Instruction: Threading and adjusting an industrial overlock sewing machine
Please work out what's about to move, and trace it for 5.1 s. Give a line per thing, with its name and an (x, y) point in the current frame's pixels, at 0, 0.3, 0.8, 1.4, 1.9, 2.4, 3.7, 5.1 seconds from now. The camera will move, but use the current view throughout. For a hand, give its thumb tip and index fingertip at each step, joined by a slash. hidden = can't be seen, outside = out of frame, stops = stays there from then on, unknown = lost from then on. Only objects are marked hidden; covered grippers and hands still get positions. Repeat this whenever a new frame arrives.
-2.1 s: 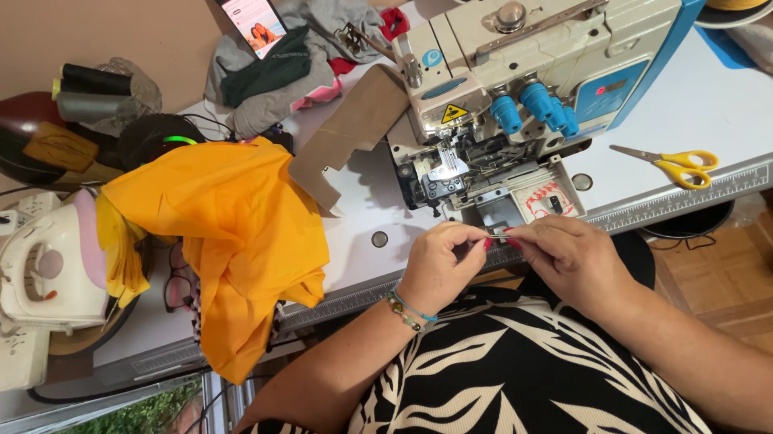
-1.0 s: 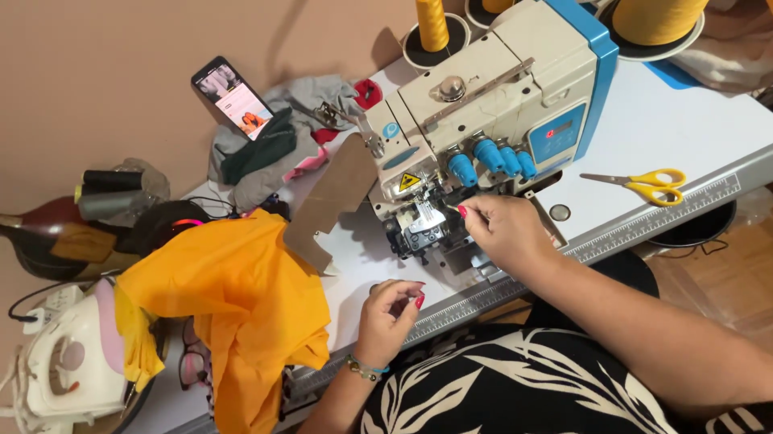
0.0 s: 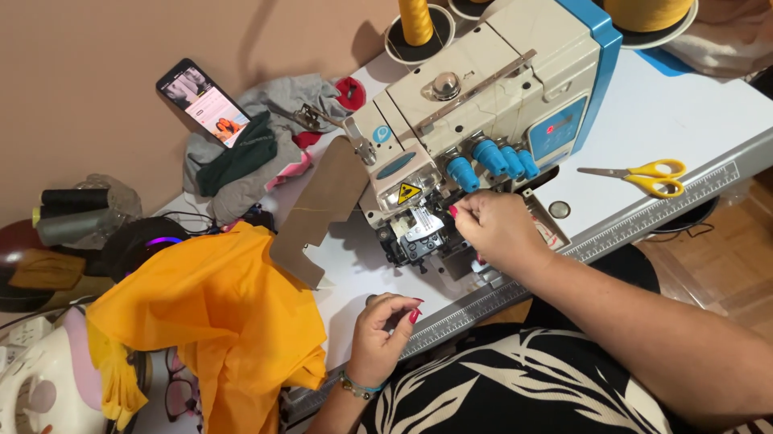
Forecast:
right hand: (461, 212)/(483, 230) (457, 210)/(478, 232) (457, 209)/(477, 232) (457, 207)/(482, 229) (455, 209)/(473, 237) (455, 214)/(471, 240) (454, 226)/(450, 214) (454, 209)/(470, 226)

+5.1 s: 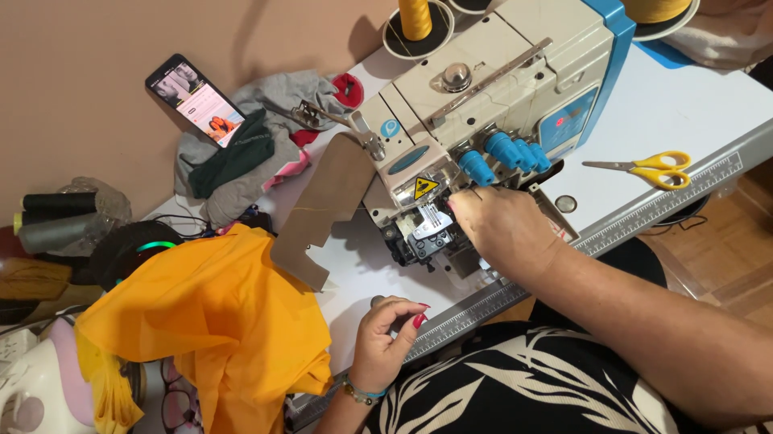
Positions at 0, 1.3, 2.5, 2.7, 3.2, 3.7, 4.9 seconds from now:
left hand: (417, 318)/(424, 310) (416, 317)/(424, 310) (415, 316)/(423, 310) (413, 317)/(422, 310) (411, 319)/(421, 310) (410, 318)/(419, 309) (542, 365)/(539, 351)
right hand: (461, 206)/(477, 223) (461, 218)/(468, 220) (453, 214)/(469, 221) (452, 212)/(471, 223) (455, 212)/(466, 212) (459, 210)/(467, 206) (628, 372)/(580, 369)

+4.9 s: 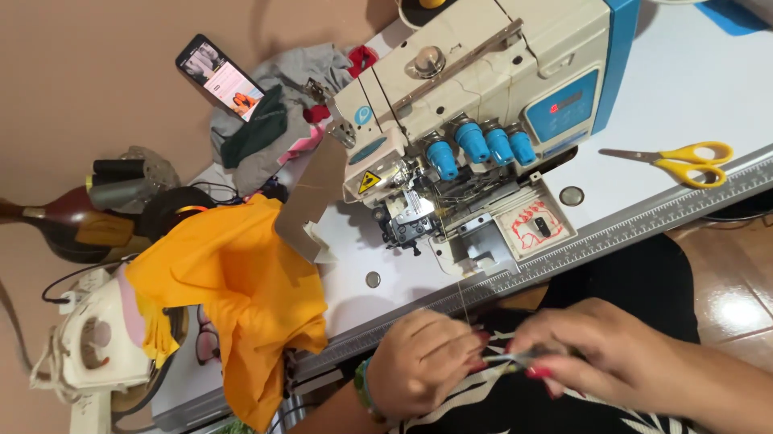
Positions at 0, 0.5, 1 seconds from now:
metal tweezers: (512, 359) (515, 381) (518, 408)
thin yellow thread strand: (464, 307) (484, 340) (463, 323)
left hand: (483, 355)/(481, 342) outside outside/(478, 428)

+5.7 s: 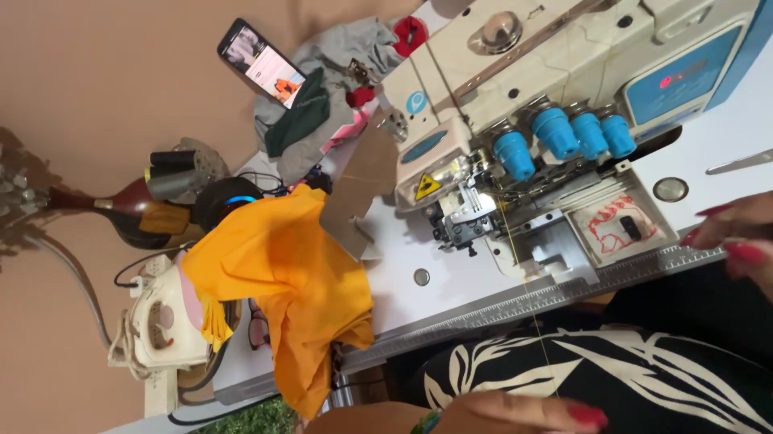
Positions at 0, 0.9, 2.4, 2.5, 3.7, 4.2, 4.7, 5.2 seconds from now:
metal tweezers: hidden (488, 328) (443, 399) (443, 397) (460, 382) (457, 398) (461, 403) (472, 405)
thin yellow thread strand: (537, 328) (456, 339) (436, 388) (435, 389) (440, 383) (447, 388) (457, 394) (445, 378)
left hand: outside/(586, 419) (438, 354)/(445, 345) (428, 384)/(434, 379) (427, 387)/(436, 382) (419, 392)/(437, 376) (435, 388)/(444, 404) (453, 391)/(468, 394) (432, 382)/(448, 377)
right hand: (729, 241)/(699, 247) (510, 355)/(500, 326) (464, 409)/(457, 397) (463, 406)/(459, 395) (478, 385)/(477, 385) (483, 402)/(474, 396) (486, 410)/(473, 402) (487, 421)/(481, 406)

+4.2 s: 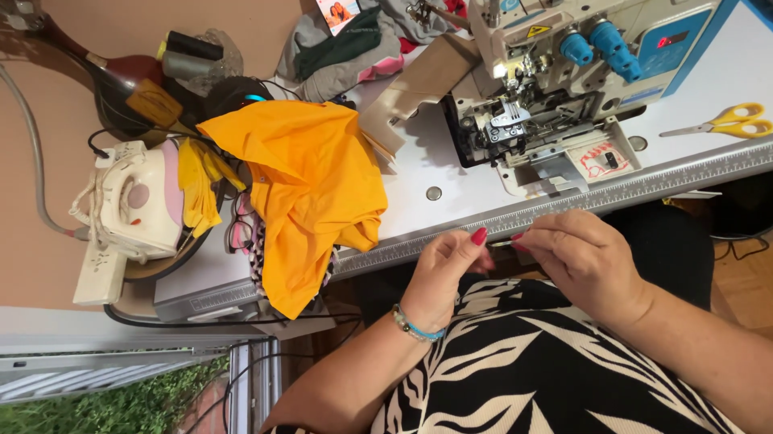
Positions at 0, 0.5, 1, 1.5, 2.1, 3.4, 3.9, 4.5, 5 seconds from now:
metal tweezers: (502, 244) (505, 248) (513, 251) (499, 238) (496, 231) (492, 226) (495, 221) (502, 225) (506, 220)
thin yellow thread strand: (492, 240) (498, 247) (489, 234) (488, 230) (488, 223) (486, 218) (491, 214) (497, 217) (490, 216)
left hand: (482, 238)/(482, 258) (492, 248)/(502, 255) (477, 236)/(490, 235) (482, 221)/(492, 219) (487, 215)/(494, 211) (485, 213)/(493, 209) (460, 208)/(494, 208) (498, 219)/(494, 207) (475, 219)/(477, 222)
right hand: (526, 245)/(521, 237) (527, 252)/(518, 244) (526, 261)/(521, 252) (502, 250)/(495, 238) (496, 244)/(495, 243) (491, 238)/(493, 241) (500, 232)/(498, 239) (508, 233)/(505, 239) (515, 227)/(510, 237)

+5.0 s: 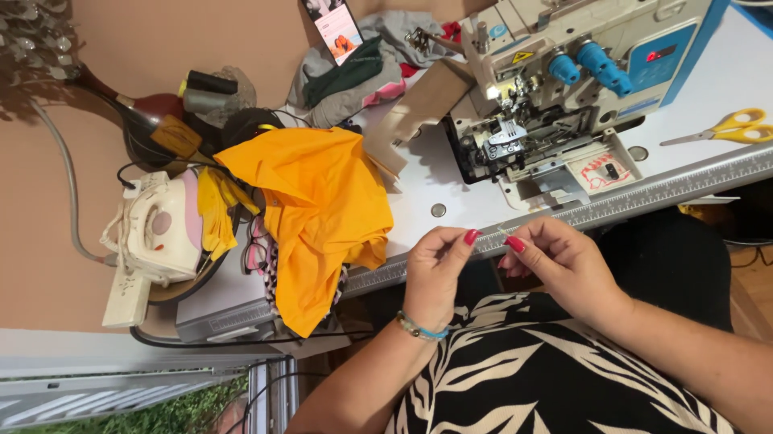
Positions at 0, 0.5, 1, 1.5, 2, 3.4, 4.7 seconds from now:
metal tweezers: (504, 234) (648, 171) (602, 191) hidden hidden (734, 94) (533, 138)
left hand: (473, 233)/(476, 236) (424, 235)/(406, 266) (505, 322)/(516, 295) (468, 240)/(493, 192) (501, 256)/(515, 218) (430, 228)/(442, 213) (438, 229)/(452, 219)
right hand: (512, 241)/(509, 250) (664, 171)/(658, 174) (608, 205)/(614, 213) (570, 226)/(564, 232) (627, 239)/(614, 234) (726, 109)/(724, 114) (531, 137)/(545, 143)

